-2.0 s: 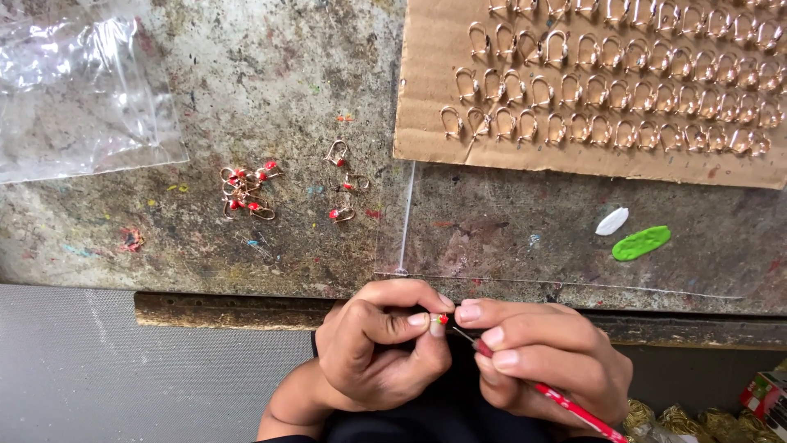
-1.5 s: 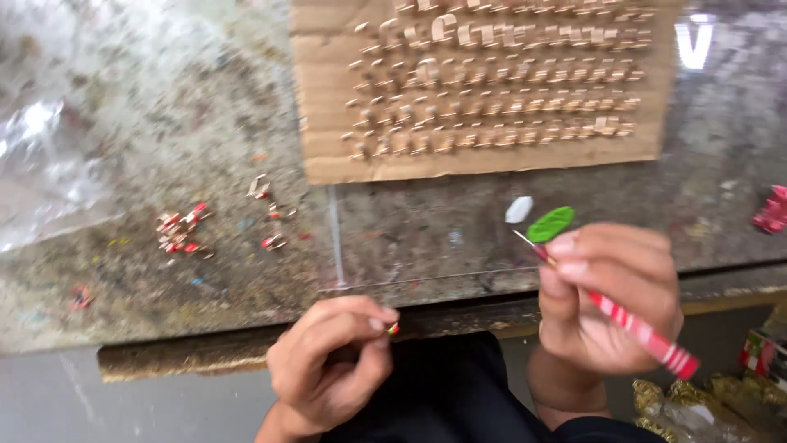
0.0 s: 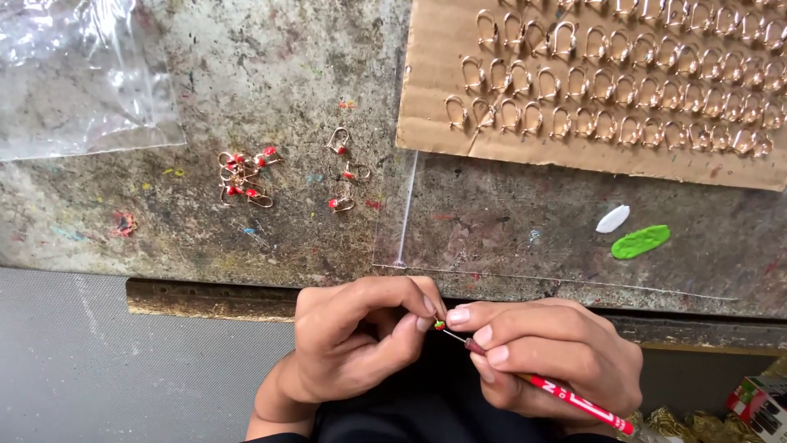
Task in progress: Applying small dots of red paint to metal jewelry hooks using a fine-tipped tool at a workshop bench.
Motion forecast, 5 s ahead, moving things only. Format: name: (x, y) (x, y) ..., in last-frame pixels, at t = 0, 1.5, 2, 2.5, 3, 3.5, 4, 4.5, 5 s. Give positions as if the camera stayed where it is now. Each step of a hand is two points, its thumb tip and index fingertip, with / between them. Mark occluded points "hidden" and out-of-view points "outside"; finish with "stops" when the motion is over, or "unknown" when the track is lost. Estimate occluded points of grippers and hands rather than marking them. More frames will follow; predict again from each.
red fine-tipped dotting tool: (541, 383) (533, 381) (532, 379) (532, 378) (562, 392) (661, 435) (650, 401) (652, 398) (655, 395)
metal jewelry hook with red and green bead: (439, 324) (436, 323) (436, 322) (437, 320) (439, 323) (452, 333) (496, 177) outside outside
left hand: (424, 315)/(424, 307) (422, 313)/(422, 306) (422, 316)/(424, 304) (423, 312)/(424, 305) (425, 316)/(424, 313) (435, 324)/(434, 331) (517, 389)/(528, 399) outside outside
right hand: (470, 354)/(495, 358) (466, 361)/(489, 355) (467, 361)/(490, 355) (467, 356)/(491, 354) (502, 360)/(532, 361) (622, 402)/(645, 397) (611, 362)/(628, 368) (613, 358)/(633, 367) (617, 355)/(632, 362)

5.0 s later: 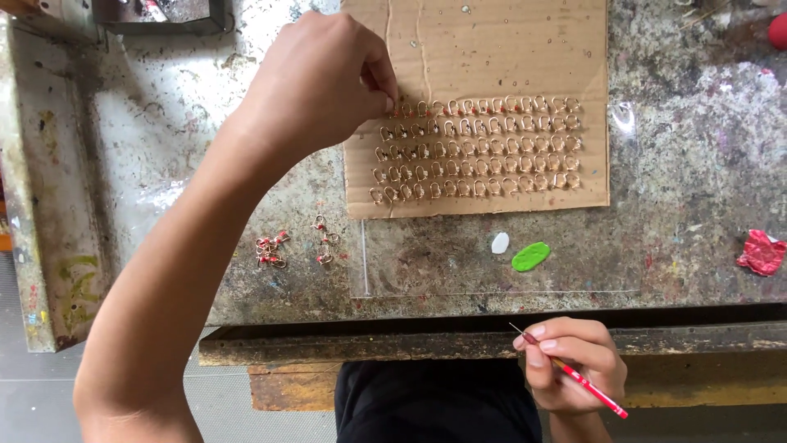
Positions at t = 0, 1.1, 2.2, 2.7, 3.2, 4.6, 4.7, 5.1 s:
red fine-tipped dotting tool: (569, 370) (571, 372) (571, 376) (763, 387) outside (584, 309) (583, 305) (579, 393)
metal jewelry hook with red bead: (320, 223) hidden (314, 227) hidden hidden (425, 359) (425, 361) (431, 354)
left hand: (373, 100)/(388, 102) (355, 197)/(358, 169) (300, 246)/(300, 241) (309, 244)/(305, 241) (402, 377)/(390, 391) (424, 352)/(422, 356) (424, 354)/(422, 358) (425, 352)/(422, 346)
right hand: (535, 344)/(548, 348) (536, 343)/(548, 347) (537, 345)/(555, 353) (748, 338)/(752, 342) outside (554, 274)/(564, 284) (556, 274)/(566, 284) (539, 357)/(536, 343)

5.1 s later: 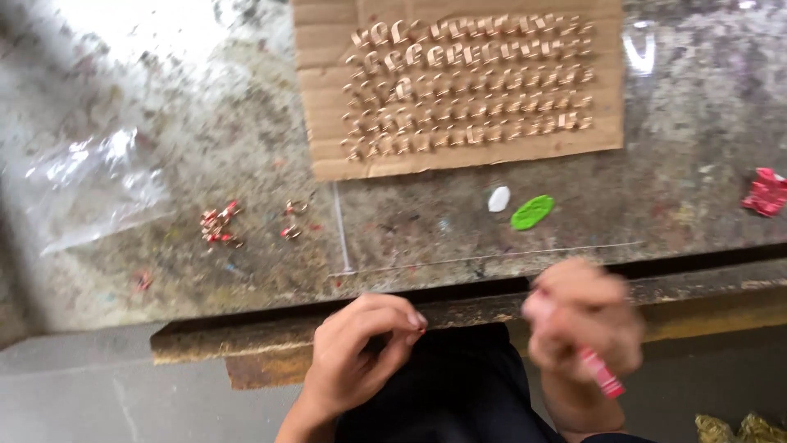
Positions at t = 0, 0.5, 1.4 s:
red fine-tipped dotting tool: (590, 359) (474, 349) (473, 358)
metal jewelry hook with red bead: (421, 329) (423, 331) (424, 345)
left hand: (415, 328)/(412, 323) (410, 328)/(413, 328) (408, 338)/(415, 341)
right hand: (544, 324)/(538, 308) (429, 337)/(438, 332) (429, 354)/(441, 349)

